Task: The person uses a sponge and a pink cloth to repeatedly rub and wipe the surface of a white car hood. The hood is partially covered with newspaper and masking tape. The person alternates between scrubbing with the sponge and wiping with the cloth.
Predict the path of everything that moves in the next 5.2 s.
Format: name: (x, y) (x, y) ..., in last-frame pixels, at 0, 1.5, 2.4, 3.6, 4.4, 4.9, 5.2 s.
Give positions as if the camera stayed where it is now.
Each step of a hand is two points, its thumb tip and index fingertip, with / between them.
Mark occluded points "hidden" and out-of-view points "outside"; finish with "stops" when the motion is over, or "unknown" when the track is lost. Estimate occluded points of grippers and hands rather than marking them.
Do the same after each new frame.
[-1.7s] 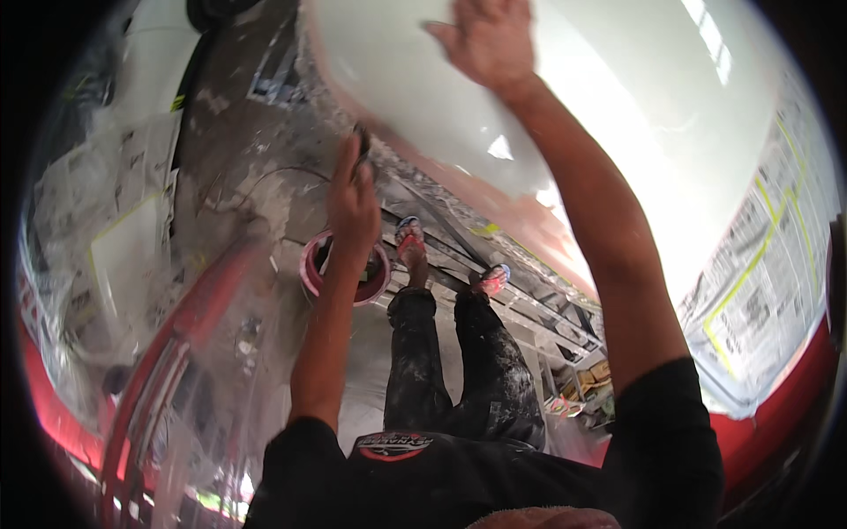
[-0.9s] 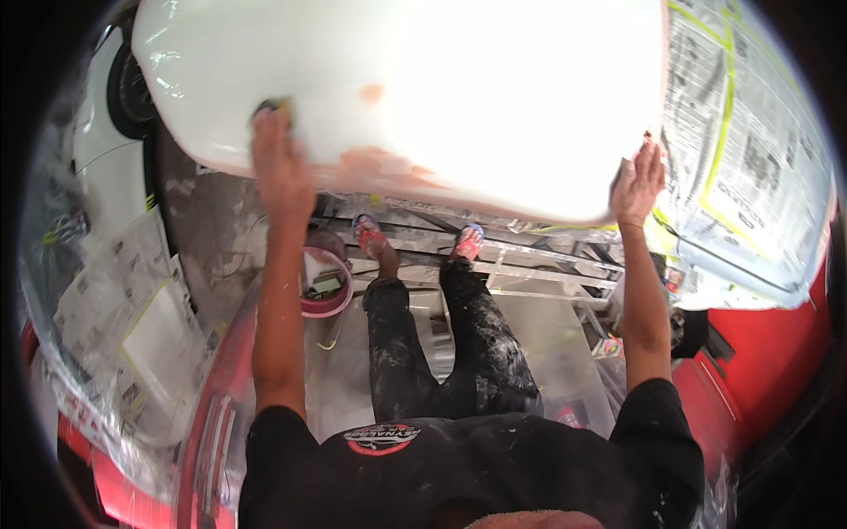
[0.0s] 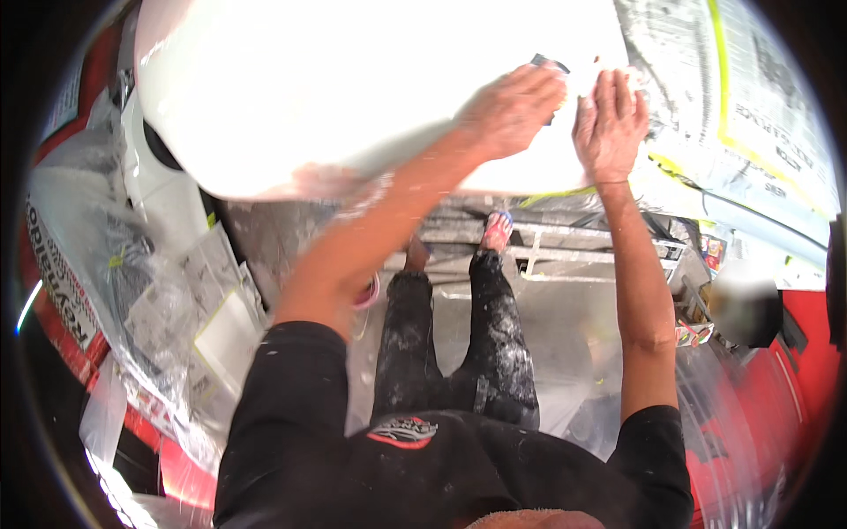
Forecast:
yellow sponge wrapped in dark sandpaper: (549, 77) hidden hidden hidden outside (596, 23) (598, 26)
left hand: (543, 109)/(564, 92) outside unknown
right hand: (586, 95)/(603, 73) (579, 127)/(605, 102) (591, 129)/(607, 112) (575, 132)/(596, 112) (584, 125)/(606, 104) (586, 121)/(610, 97) (582, 123)/(601, 98)

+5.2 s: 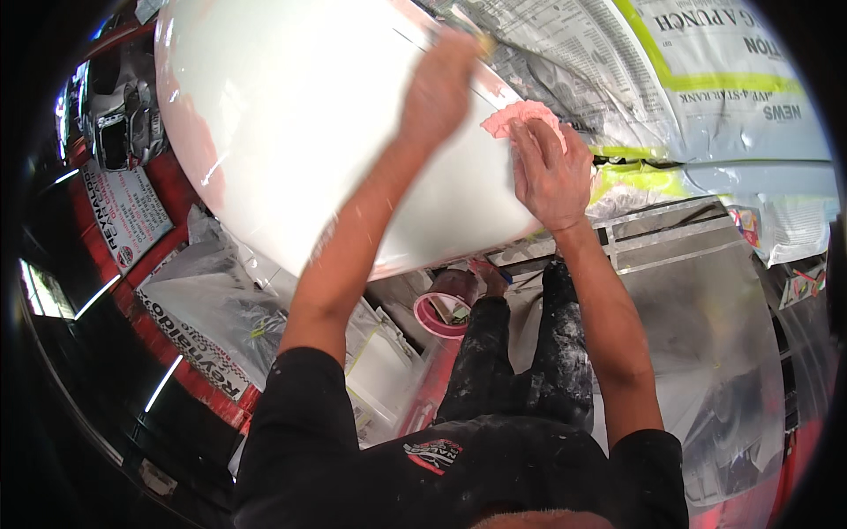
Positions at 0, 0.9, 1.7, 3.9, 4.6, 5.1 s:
yellow sponge wrapped in dark sandpaper: (470, 45) (554, 146) (558, 161) (499, 222) (454, 236) (474, 219)
pink cloth: (523, 122) (626, 257) (626, 230) hidden hidden hidden
left hand: (460, 64)/(472, 47) (542, 164)/(564, 141) (542, 201)/(567, 176) (494, 245)/(516, 230) (451, 259)/(470, 243) (477, 244)/(480, 226)
right hand: (521, 154)/(515, 124) (610, 277)/(610, 263) (609, 247)/(608, 233) unknown

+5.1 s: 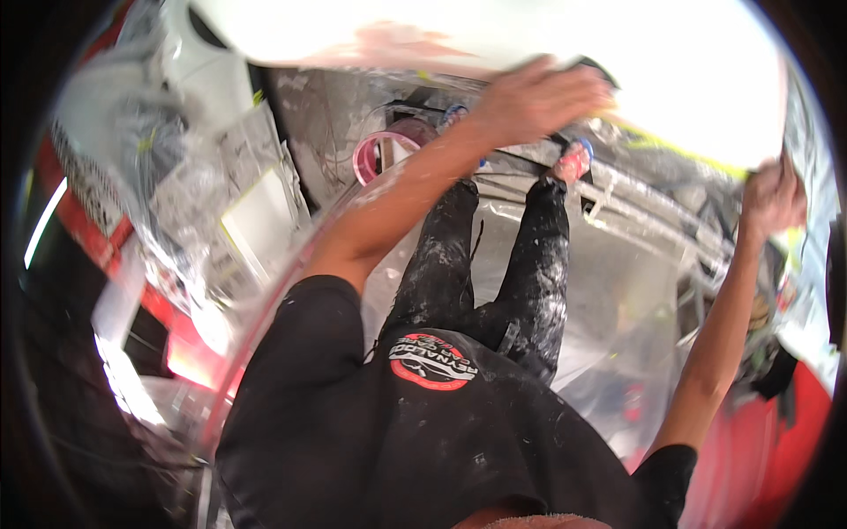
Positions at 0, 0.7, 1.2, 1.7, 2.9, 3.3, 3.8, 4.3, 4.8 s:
yellow sponge wrapped in dark sandpaper: (592, 79) (389, 48) (438, 63) (454, 59) hidden (255, 57) (280, 61) (263, 48) (260, 51)
pink cloth: hidden hidden hidden hidden hidden hidden hidden (646, 57) outside
left hand: (568, 107)/(597, 93) (415, 41)/(386, 48) (462, 60)/(424, 63) (465, 52)/(416, 49) (296, 21)/(267, 36) (253, 49)/(256, 47) (286, 55)/(286, 58) (273, 50)/(264, 49) (267, 52)/(255, 49)
right hand: (779, 163)/(780, 150) (785, 157)/(787, 150) (794, 169)/(796, 161) (796, 173)/(800, 168) (785, 165)/(793, 158) (791, 171)/(795, 163) (795, 169)/(800, 168) (666, 50)/(664, 28) outside

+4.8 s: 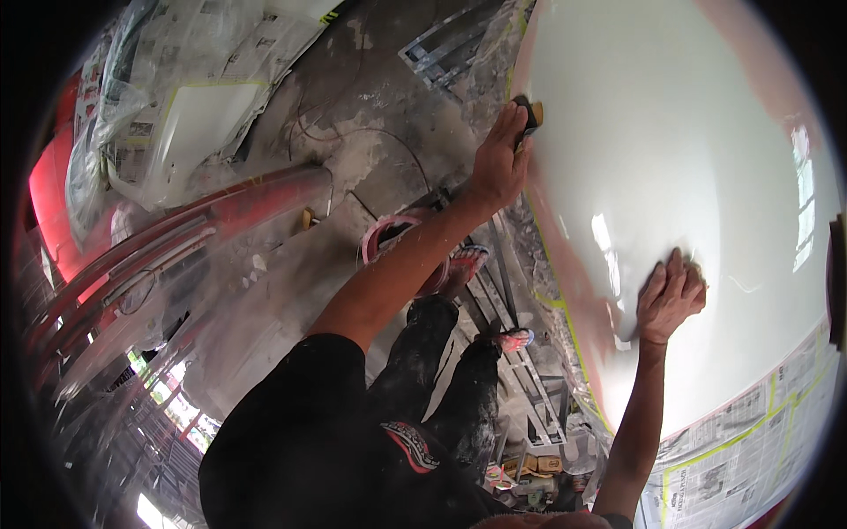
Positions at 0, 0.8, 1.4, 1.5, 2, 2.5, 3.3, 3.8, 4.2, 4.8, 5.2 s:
yellow sponge wrapped in dark sandpaper: (527, 115) (556, 44) (572, 3) outside outside outside (668, 79) (673, 48) (650, 38) hidden hidden
left hand: (530, 129)/(525, 102) outside (570, 18)/(568, 4) (572, 6)/outside outside outside (650, 87)/(666, 80) (657, 58)/(666, 55) (634, 49)/(650, 35) outside (613, 2)/outside
right hand: (662, 265)/(679, 250) (652, 267)/(667, 248) (656, 276)/(669, 259) (656, 276)/(670, 258) (649, 267)/(665, 248) (652, 274)/(666, 257) (653, 274)/(667, 255) (652, 274)/(666, 256) (651, 272)/(665, 254) (645, 267)/(662, 248) (649, 264)/(665, 246)

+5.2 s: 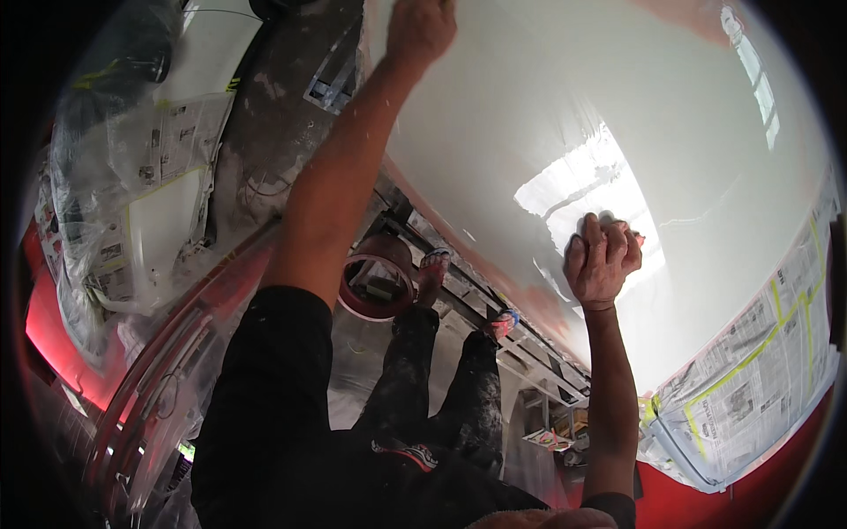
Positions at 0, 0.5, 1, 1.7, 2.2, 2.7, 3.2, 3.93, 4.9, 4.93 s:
yellow sponge wrapped in dark sandpaper: hidden hidden (498, 255) (367, 310) (382, 317) (434, 303) (470, 324) (474, 328) (545, 385) (548, 388)
pink cloth: (626, 233) (618, 229) (540, 233) (433, 243) (381, 343) (374, 275) hidden hidden (567, 386) (583, 388)
left hand: outside (412, 18)/(403, 3) (490, 277)/(495, 251) (363, 308)/(378, 298) (371, 330)/(389, 327) (382, 265)/(379, 263) (381, 262)/(378, 253) (381, 267)/(379, 258) (544, 420)/(548, 415) (561, 417)/(570, 412)
right hand: (581, 238)/(592, 216) (581, 234)/(587, 213) (592, 225)/(602, 204) (408, 261)/(399, 253) (381, 321)/(384, 305) (434, 314)/(436, 305) (471, 335)/(476, 326) (480, 339)/(486, 333) (543, 393)/(548, 390) (546, 395)/(550, 393)

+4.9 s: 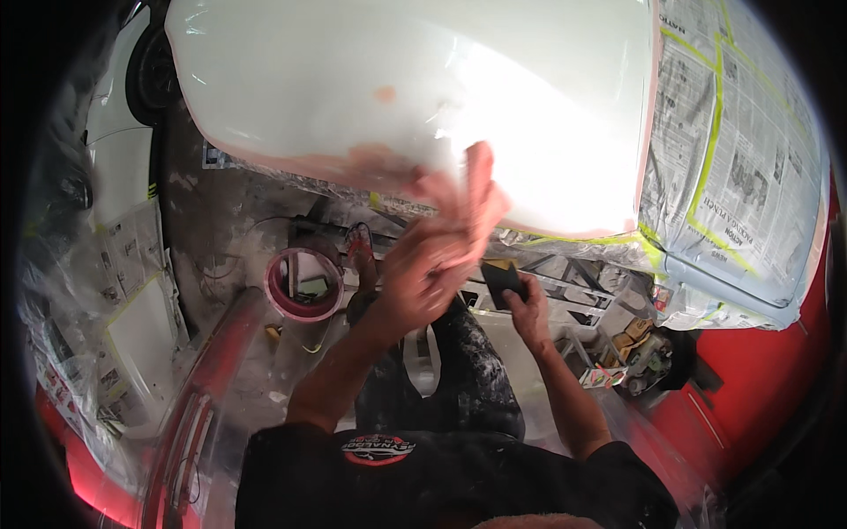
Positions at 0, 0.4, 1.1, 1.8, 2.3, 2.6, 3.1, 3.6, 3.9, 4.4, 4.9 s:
yellow sponge wrapped in dark sandpaper: (503, 282) (531, 296) (503, 266) (622, 198) (623, 191) (611, 183) (610, 182) (649, 187) (607, 163) (617, 83) (615, 136)
pink cloth: (463, 205) (529, 148) (259, 114) (513, 161) (571, 160) (591, 53) (614, 109) (524, 155) (412, 73) (402, 63) (403, 52)
left hand: (472, 264)/(467, 244) (572, 182)/(589, 153) (287, 103)/(274, 89) (514, 212)/(540, 179) (595, 175)/(612, 164) (640, 44)/(638, 32) (633, 117)/(643, 112) (539, 153)/(556, 143) (427, 37)/(425, 15) (415, 26)/(408, 4) (421, 25)/outside
right hand: (504, 290)/(509, 286) (531, 308)/(535, 307) (502, 280)/(507, 268) (620, 204)/(626, 197) (623, 191)/(625, 190) (606, 184)/(615, 182) (603, 182)/(613, 179) (643, 187)/(651, 180) (612, 184)/(624, 158) (622, 100)/(634, 85) (616, 149)/(632, 124)

